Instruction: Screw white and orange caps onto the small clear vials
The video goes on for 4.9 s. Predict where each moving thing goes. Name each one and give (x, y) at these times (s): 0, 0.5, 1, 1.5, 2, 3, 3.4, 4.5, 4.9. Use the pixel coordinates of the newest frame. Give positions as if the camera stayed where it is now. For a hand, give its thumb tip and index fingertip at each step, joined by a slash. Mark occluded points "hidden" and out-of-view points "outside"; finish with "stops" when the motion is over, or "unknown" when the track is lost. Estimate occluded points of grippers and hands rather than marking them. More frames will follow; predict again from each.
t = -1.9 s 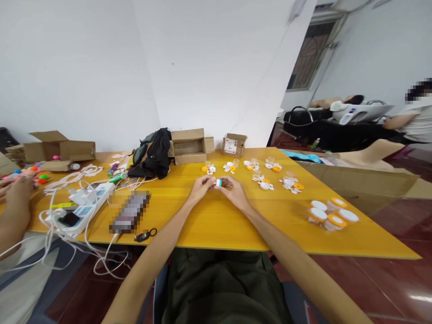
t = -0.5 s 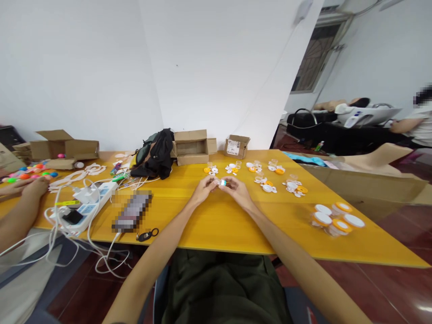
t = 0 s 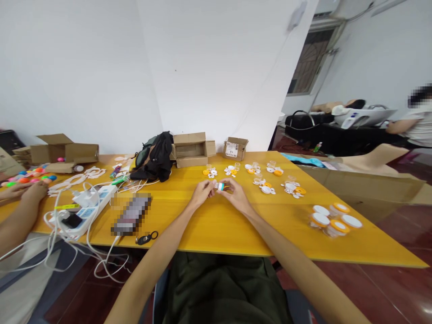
left hand: (218, 180)/(213, 191) (219, 184)/(218, 183) (220, 186)/(219, 186) (218, 182)/(214, 183) (217, 181)/(214, 183) (217, 182)/(214, 183) (218, 183)/(215, 183) (222, 189)/(217, 186) (222, 190)/(217, 185)

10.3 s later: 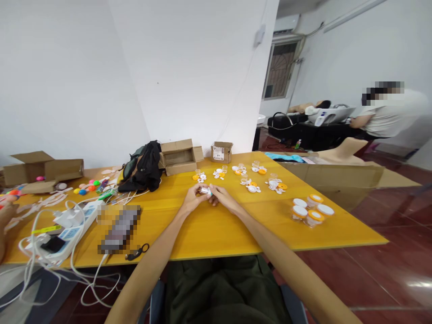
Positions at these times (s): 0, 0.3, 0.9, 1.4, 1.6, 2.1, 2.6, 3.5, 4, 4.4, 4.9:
small clear vial with teal and white cap: (207, 191) (208, 192) (208, 191) (208, 192) (208, 192) (208, 192) (209, 192) (205, 190) (209, 196) (225, 195) (284, 208)
left hand: (212, 196)/(208, 190) (213, 197)/(208, 190) (212, 197)/(208, 190) (212, 197)/(207, 191) (212, 196)/(207, 190) (213, 196)/(208, 190) (213, 198)/(209, 190) (210, 195)/(205, 188) (214, 202)/(210, 194) (229, 201)/(229, 195) (283, 213)/(288, 206)
right hand: (206, 184)/(207, 195) (206, 183)/(208, 198) (206, 182)/(208, 196) (206, 183)/(207, 198) (206, 182)/(208, 198) (206, 184)/(207, 197) (208, 182)/(209, 199) (215, 181)/(212, 191) (212, 187)/(211, 190) (243, 197)/(239, 194) (292, 197)/(290, 197)

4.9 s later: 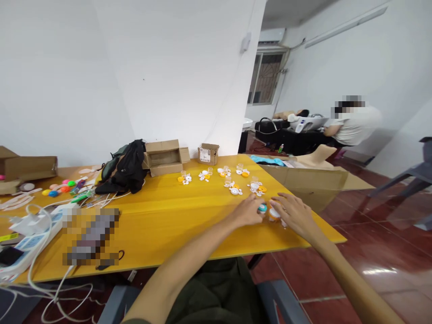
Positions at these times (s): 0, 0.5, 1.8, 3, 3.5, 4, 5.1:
orange round cap: (236, 187) (236, 187) hidden (189, 197) stops
small clear vial: hidden hidden (210, 188) (180, 198) stops
left hand: (261, 214)/(266, 208) (237, 220)/(239, 206) (184, 192)/(183, 192) (181, 200)/(185, 200) (180, 198)/(184, 199) (181, 199)/(181, 200) (176, 197)/(179, 194)
right hand: (270, 199)/(268, 200) (248, 193)/(245, 185) (204, 191)/(209, 188) (186, 203)/(185, 202) (189, 201)/(188, 203) (188, 198)/(186, 201) (180, 199)/(180, 200)

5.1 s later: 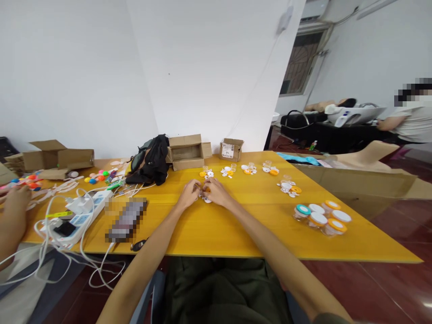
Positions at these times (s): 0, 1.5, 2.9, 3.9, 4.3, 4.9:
white round cap: (207, 200) (207, 200) (198, 184) (204, 192) (205, 193) (204, 187)
left hand: (198, 190)/(201, 188) (202, 192)/(204, 189) (198, 188)/(199, 182) (207, 197)/(209, 194) (207, 199)/(209, 195) (204, 190)/(207, 184)
right hand: (201, 194)/(201, 194) (219, 187)/(221, 189) (209, 196)/(207, 192) (209, 194)/(206, 196) (210, 196)/(206, 200) (219, 190)/(219, 194)

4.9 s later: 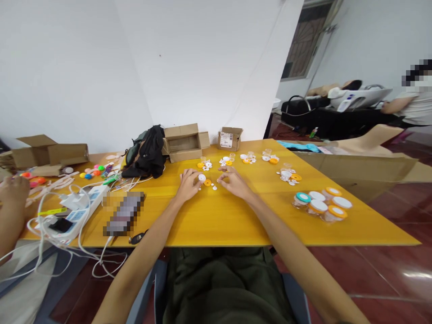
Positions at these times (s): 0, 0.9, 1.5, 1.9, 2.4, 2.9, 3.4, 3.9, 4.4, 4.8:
orange round cap: (208, 183) (208, 183) (205, 184) (212, 187) (211, 191) stops
left hand: (202, 181)/(205, 175) (202, 180)/(207, 178) (207, 187)/(207, 186) (214, 190)/(213, 187) (213, 195)/(214, 191) (208, 194)/(211, 192) (197, 191)/(201, 191) (200, 188)/(202, 193) (207, 190)/(209, 196) (206, 190)/(209, 195)
right hand: (218, 181)/(217, 185) (215, 186)/(213, 187) (213, 185)/(212, 187) (218, 182)/(216, 184) (218, 183)/(216, 185) (216, 184)/(212, 185) (214, 185)/(211, 188) (210, 189)/(211, 192) stops

